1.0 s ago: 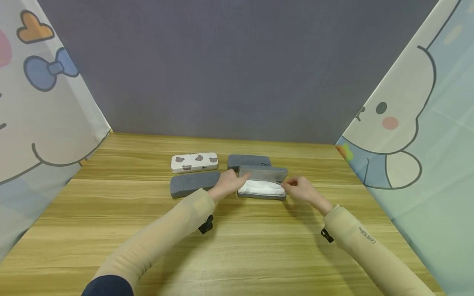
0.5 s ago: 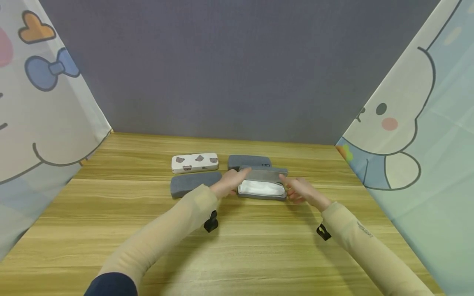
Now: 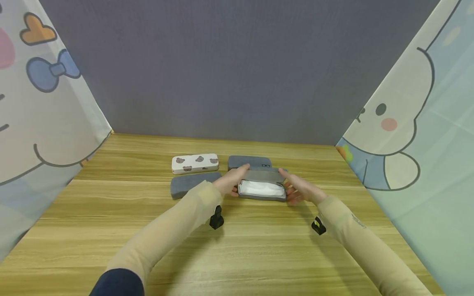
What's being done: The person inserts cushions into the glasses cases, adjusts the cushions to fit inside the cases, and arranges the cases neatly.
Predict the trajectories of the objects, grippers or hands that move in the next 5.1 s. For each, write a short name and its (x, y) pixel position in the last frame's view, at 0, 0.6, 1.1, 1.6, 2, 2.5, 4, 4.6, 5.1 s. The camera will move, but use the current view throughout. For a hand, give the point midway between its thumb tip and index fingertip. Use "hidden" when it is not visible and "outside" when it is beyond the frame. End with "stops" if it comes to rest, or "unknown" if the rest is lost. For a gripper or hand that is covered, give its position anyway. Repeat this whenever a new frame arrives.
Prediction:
left hand: (246, 168) (244, 170) (245, 171) (245, 172) (244, 173) (244, 174) (242, 179) stops

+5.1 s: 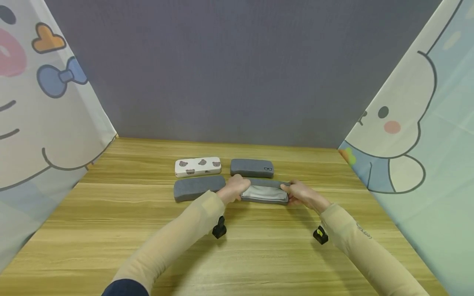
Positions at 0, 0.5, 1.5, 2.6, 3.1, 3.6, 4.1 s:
left hand: (243, 185) (244, 188) (242, 185) (241, 190) (241, 191) (241, 193) (241, 197)
right hand: (284, 190) (285, 189) (286, 190) (285, 198) stops

